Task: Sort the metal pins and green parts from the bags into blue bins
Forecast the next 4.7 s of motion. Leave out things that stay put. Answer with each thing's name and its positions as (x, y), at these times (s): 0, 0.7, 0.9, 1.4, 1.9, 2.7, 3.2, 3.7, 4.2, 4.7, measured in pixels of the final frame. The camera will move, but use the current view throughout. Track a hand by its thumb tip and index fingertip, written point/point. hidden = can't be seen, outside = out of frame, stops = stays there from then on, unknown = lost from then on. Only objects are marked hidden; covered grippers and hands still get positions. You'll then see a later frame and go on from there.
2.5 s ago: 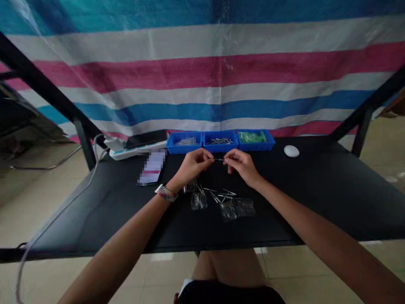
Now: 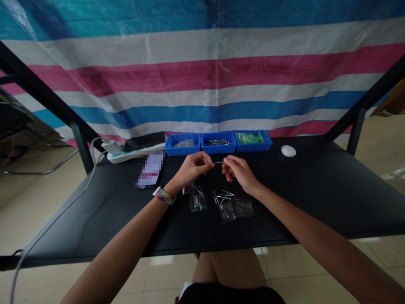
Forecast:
thin metal pin: (218, 162) (216, 163) (215, 163) (217, 165) (208, 169) (205, 168) (214, 164) (214, 163) (216, 162) (216, 160)
left hand: (217, 166)/(211, 165) (209, 161)/(210, 165) (210, 159)/(208, 169) (214, 164)/(209, 165) (203, 158)/(200, 161) (197, 170)/(200, 168) (211, 165)/(208, 162) (211, 159)/(208, 171) (214, 164)/(208, 165) (211, 161)/(208, 162)
right hand: (223, 159)/(224, 168) (220, 164)/(224, 165) (219, 165)/(224, 165) (222, 163)/(225, 163) (226, 161)/(229, 161) (217, 169)/(216, 172) (218, 164)/(219, 165) (220, 161)/(221, 161) (222, 159)/(221, 158) (222, 160)/(225, 159)

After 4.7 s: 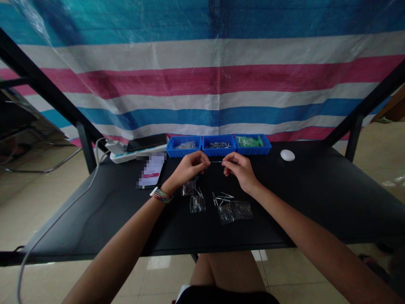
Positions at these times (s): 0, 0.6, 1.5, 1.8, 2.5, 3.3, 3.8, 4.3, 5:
small clear plastic bag: hidden (193, 177) (215, 162) (213, 162) (214, 164) (216, 167) (214, 166) (212, 168) (186, 142)
left hand: (211, 163)/(208, 165) (191, 174)/(196, 173) (212, 164)/(210, 158) (213, 169)/(211, 166) (215, 171)/(209, 173) (213, 166)/(212, 172) (212, 166)/(211, 170) (209, 159)/(209, 177) (184, 144)/(181, 147)
right hand: (222, 162)/(225, 162) (234, 155)/(230, 150) (216, 165)/(219, 164) (216, 165)/(217, 162) (215, 170)/(215, 165) (220, 166)/(217, 167) (218, 164)/(218, 158) (217, 165)/(216, 165) (201, 202)/(188, 194)

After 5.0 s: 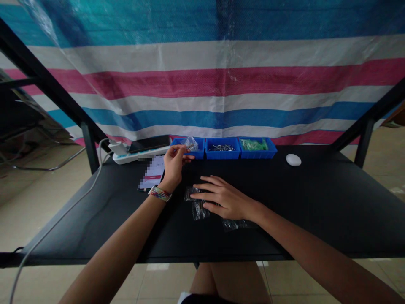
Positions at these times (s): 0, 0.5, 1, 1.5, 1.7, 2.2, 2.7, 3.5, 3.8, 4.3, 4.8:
small clear plastic bag: (191, 194) (212, 179) (216, 172) (216, 167) (216, 168) (216, 170) (218, 166) (216, 168) (213, 161) (193, 147) (189, 147)
left hand: (187, 146)/(184, 148) (189, 152)/(188, 152) (202, 157)/(205, 162) (215, 167)/(213, 170) (215, 166)/(211, 172) (214, 164)/(214, 177) (215, 165)/(216, 170) (214, 165)/(215, 173) (209, 159)/(210, 164) (185, 146)/(189, 144) (213, 167)/(212, 177)
right hand: (204, 206)/(191, 197) (212, 187)/(211, 182) (221, 169)/(219, 174) (219, 171)/(220, 168) (220, 170)/(220, 169) (224, 169)/(217, 170) (223, 168)/(223, 155) (224, 169)/(218, 171) (228, 168)/(221, 164) (228, 177)/(225, 179) (224, 173)/(224, 175)

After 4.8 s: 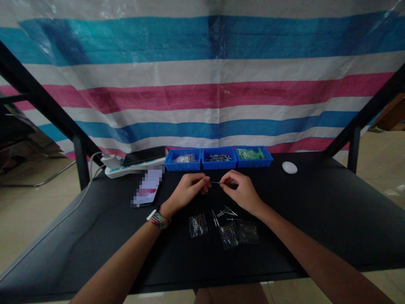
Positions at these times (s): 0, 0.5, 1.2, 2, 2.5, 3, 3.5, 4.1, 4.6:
thin metal pin: (215, 182) (216, 181) (217, 181) (216, 181) (226, 163) hidden hidden hidden hidden
left hand: (211, 179)/(210, 189) (213, 183)/(210, 184) (214, 182)/(210, 180) (215, 183)/(210, 186) (202, 192)/(207, 188) (208, 186)/(212, 181) (213, 180)/(209, 179) (212, 177)/(208, 188) (216, 182)/(211, 184)
right hand: (222, 185)/(222, 186) (220, 184)/(222, 177) (220, 182)/(224, 182) (220, 181)/(223, 177) (230, 165)/(233, 165) (225, 176)/(221, 173) (218, 178)/(215, 185) (219, 182)/(222, 182) (221, 180)/(222, 175)

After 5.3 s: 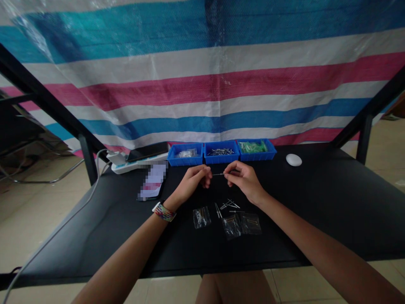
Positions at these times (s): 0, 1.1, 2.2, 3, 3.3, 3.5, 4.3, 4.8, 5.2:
left hand: (212, 168)/(211, 178) (218, 178)/(211, 172) (228, 202)/(230, 203) (224, 202)/(227, 201) (221, 198)/(233, 199) (221, 199)/(232, 200) (218, 200)/(223, 202) (219, 176)/(217, 175) (217, 174)/(214, 172)
right hand: (223, 175)/(227, 173) (225, 171)/(228, 171) (229, 168)/(226, 169) (228, 170)/(225, 171) (228, 170)/(225, 171) (228, 170)/(225, 171) (228, 172)/(224, 172) (225, 167)/(223, 174) (223, 169)/(226, 178)

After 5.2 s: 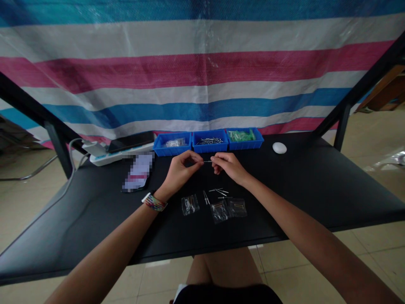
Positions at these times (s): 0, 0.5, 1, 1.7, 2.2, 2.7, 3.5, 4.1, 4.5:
thin metal pin: (208, 161) (205, 160) (207, 157) (211, 153) (214, 159) (215, 160) (207, 140) hidden hidden
thin metal pin: hidden hidden hidden hidden (212, 187) (215, 180) (210, 170) (207, 162) (204, 162)
left hand: (205, 163)/(202, 161) (200, 158)/(200, 169) (203, 159)/(201, 164) (201, 161)/(202, 162) (211, 189)/(214, 187) (210, 181)/(212, 182) (213, 180)/(214, 179) (205, 163)/(207, 162) (200, 159)/(200, 164)
right hand: (210, 158)/(214, 166) (209, 161)/(212, 160) (215, 155)/(216, 157) (216, 151)/(219, 152) (223, 149)/(218, 146) (215, 162)/(212, 162) (214, 142)/(211, 140) (208, 156)/(208, 165) (207, 161)/(208, 162)

